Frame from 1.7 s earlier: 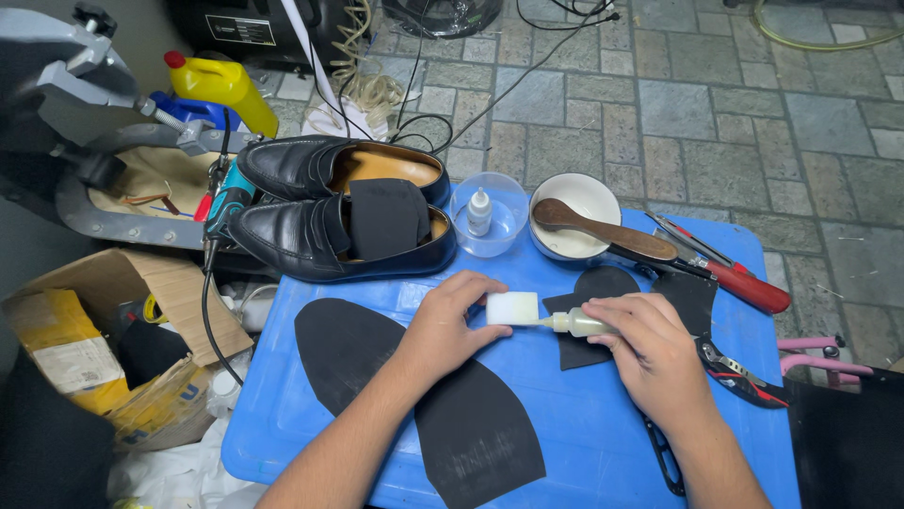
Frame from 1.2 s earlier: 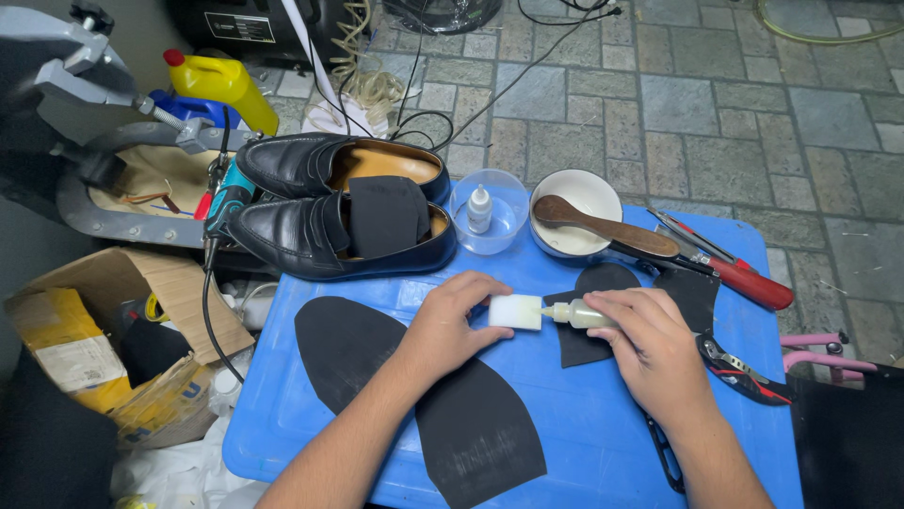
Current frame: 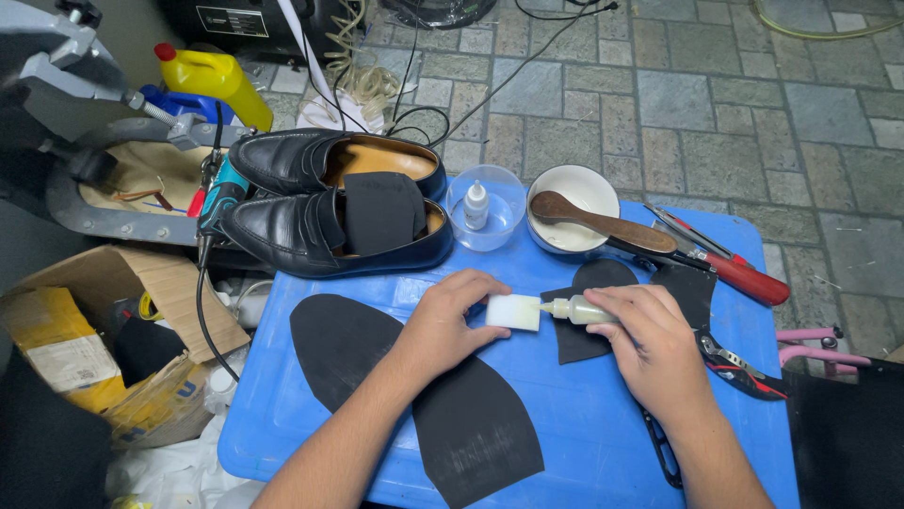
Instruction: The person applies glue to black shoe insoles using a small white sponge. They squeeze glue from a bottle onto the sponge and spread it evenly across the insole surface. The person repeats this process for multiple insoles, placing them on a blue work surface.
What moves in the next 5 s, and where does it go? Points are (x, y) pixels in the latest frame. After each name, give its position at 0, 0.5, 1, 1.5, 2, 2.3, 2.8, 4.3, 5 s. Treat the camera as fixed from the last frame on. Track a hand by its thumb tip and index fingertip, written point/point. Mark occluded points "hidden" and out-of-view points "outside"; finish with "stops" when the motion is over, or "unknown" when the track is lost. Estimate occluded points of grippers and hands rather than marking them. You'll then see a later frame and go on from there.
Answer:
yellowish glue squeeze bottle: (583, 308) (577, 307) (575, 323) (573, 319) (585, 310) (585, 309) (584, 309) (657, 208) (654, 210)
left hand: (508, 336)/(507, 295) (510, 339)/(508, 298) (510, 337)/(506, 293) (511, 338)/(505, 293) (512, 333)/(497, 292) (514, 332)/(498, 292) (514, 334)/(501, 292) (503, 321)/(495, 278) (520, 327)/(480, 293)
right hand: (593, 327)/(588, 294) (585, 327)/(582, 292) (587, 337)/(580, 305) (584, 334)/(579, 302) (591, 329)/(590, 293) (596, 324)/(591, 292) (593, 325)/(590, 293) (657, 226)/(667, 192) (688, 324)/(698, 312)

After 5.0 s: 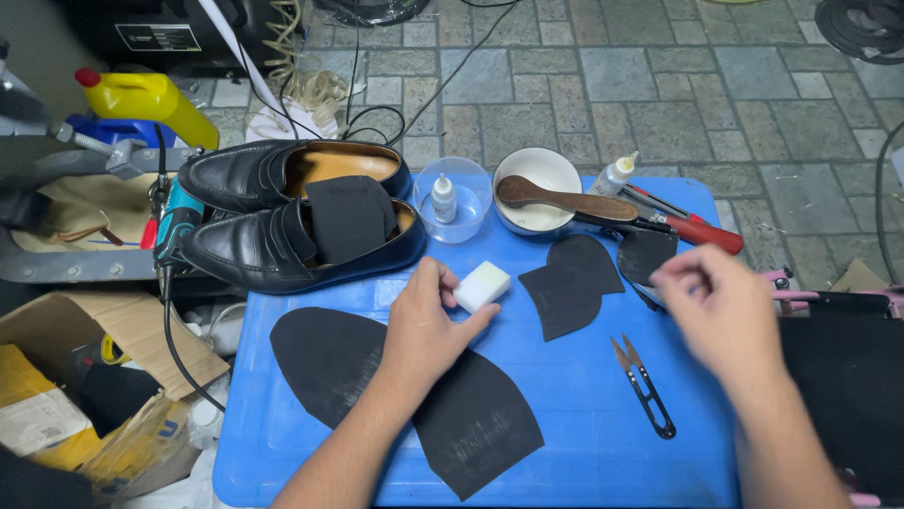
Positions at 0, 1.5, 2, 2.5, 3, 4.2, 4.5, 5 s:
small white sponge: (482, 286) (499, 323) (418, 328) (472, 335) (514, 351) (404, 341) (467, 368) (446, 341)
black insole piece: (473, 420) (470, 378) (459, 385) (458, 377) (456, 367) (439, 385) (450, 371) (444, 370)
left hand: (494, 311)/(451, 284) (407, 352)/(402, 335) (401, 351)/(391, 346) (399, 349)/(379, 357) (394, 349)/(374, 359) (380, 354)/(357, 353) (380, 351)/(360, 349) (379, 349)/(366, 345)
right hand: (651, 283)/(658, 271) (519, 342)/(515, 310) (439, 351)/(424, 325) (489, 360)/(479, 336) (526, 378)/(518, 345) (419, 367)/(409, 341) (484, 399)/(473, 372) (467, 373)/(458, 344)

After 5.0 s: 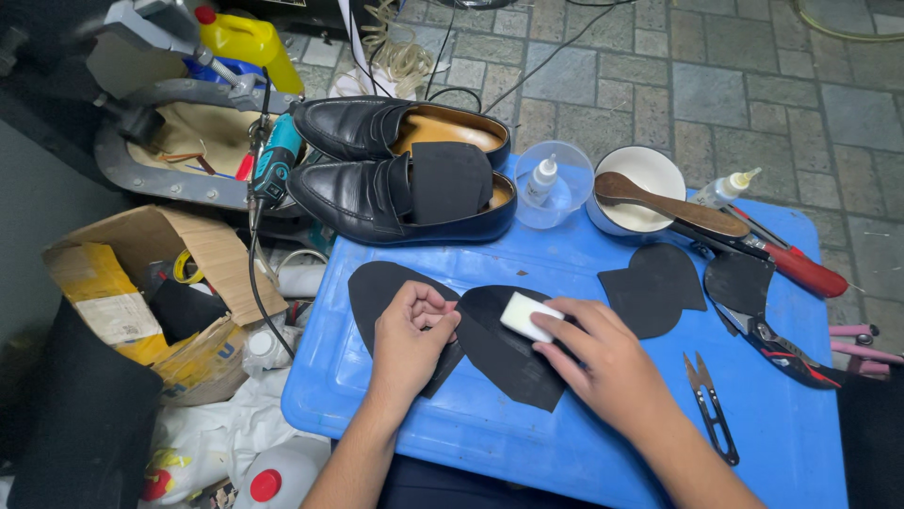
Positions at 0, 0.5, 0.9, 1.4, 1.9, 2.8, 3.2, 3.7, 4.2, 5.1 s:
small white sponge: (531, 317) (596, 342) (485, 312) (488, 323) (552, 361) (558, 378) (566, 387) (609, 369) (633, 380) (497, 321)
black insole piece: (514, 346) (518, 331) (528, 325) (533, 324) (531, 336) (532, 333) (535, 336) (532, 346) (533, 350) (522, 371)
left hand: (456, 312)/(444, 306) (450, 307)/(441, 296) (433, 280)/(439, 277) (460, 299)/(445, 279) (462, 303)/(438, 287) (461, 305)/(434, 305) (464, 306)/(435, 307) (461, 308)/(431, 307) (461, 311)/(431, 309) (456, 320)/(447, 302)
right hand: (547, 352)/(544, 322) (601, 375)/(601, 342) (490, 344)/(493, 312) (495, 356)/(493, 326) (565, 392)/(558, 364) (574, 410)/(563, 380) (587, 420)/(577, 389) (618, 404)/(612, 371) (641, 412)/(643, 378) (523, 343)/(506, 318)

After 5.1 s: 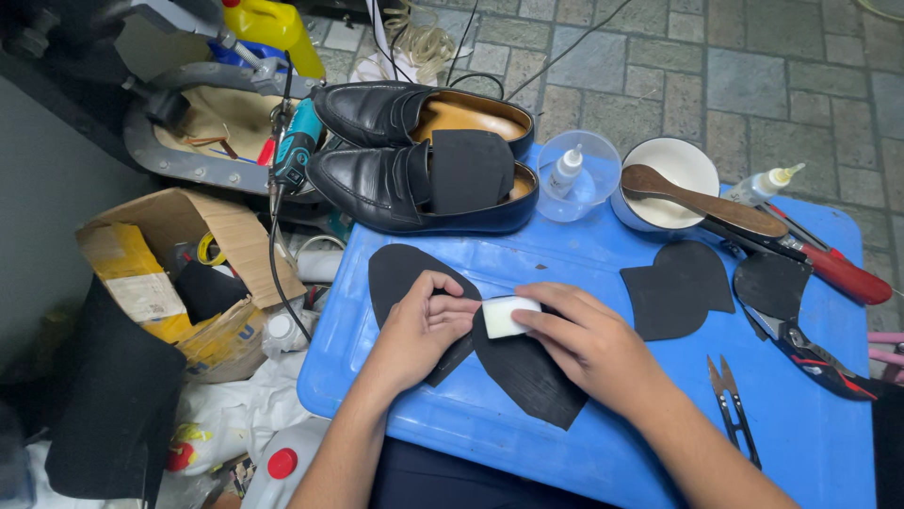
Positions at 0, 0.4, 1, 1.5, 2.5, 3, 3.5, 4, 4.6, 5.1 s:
small white sponge: (510, 317) (521, 309) (621, 371) (494, 341) (557, 347) (566, 361) (546, 383) (620, 411) (751, 430) outside
black insole piece: (534, 368) (529, 366) (536, 362) (540, 367) (536, 347) (539, 345) (544, 341) (546, 341) (559, 355) outside
left hand: (468, 314)/(460, 295) (469, 324)/(453, 278) (470, 322)/(452, 270) (485, 304)/(480, 301) (485, 302)/(482, 300) (482, 301)/(480, 299) (486, 300)/(484, 298) (485, 301)/(484, 299) (505, 304)/(505, 300) outside
right hand: (536, 340)/(520, 314) (543, 335)/(526, 308) (622, 397)/(627, 368) (522, 365)/(496, 337) (576, 384)/(566, 352) (583, 394)/(572, 364) (569, 417)/(559, 385) (625, 444)/(614, 411) (764, 470)/(795, 438) outside

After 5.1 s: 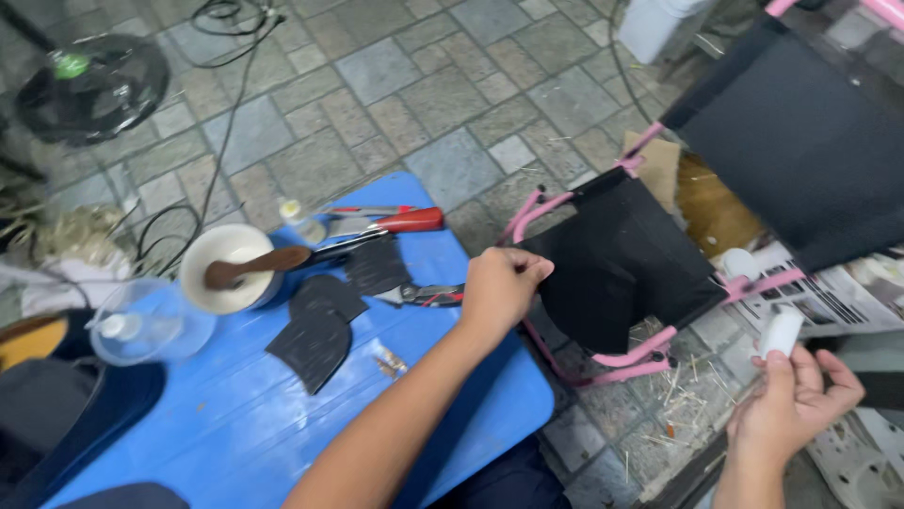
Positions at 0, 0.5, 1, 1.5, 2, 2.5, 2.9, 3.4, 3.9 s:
small white sponge: (780, 332) (717, 342) (497, 292) (223, 451) outside (264, 428) outside (204, 483) (248, 441)
black insole piece: (588, 301) (668, 224) hidden hidden hidden hidden hidden hidden hidden
black insole piece: (130, 498) (160, 507) outside (302, 446) (327, 451) (323, 437) (325, 445) (327, 448) (322, 436)
left hand: (547, 266)/(541, 264) (640, 202)/(611, 201) outside outside outside outside outside outside outside
right hand: (772, 362)/(817, 365) (715, 361)/(758, 356) (505, 323)/(535, 288) (254, 468)/(229, 420) (194, 507)/(155, 498) (290, 439)/(269, 420) outside/(139, 503) (240, 490)/(208, 475) (276, 459)/(252, 431)

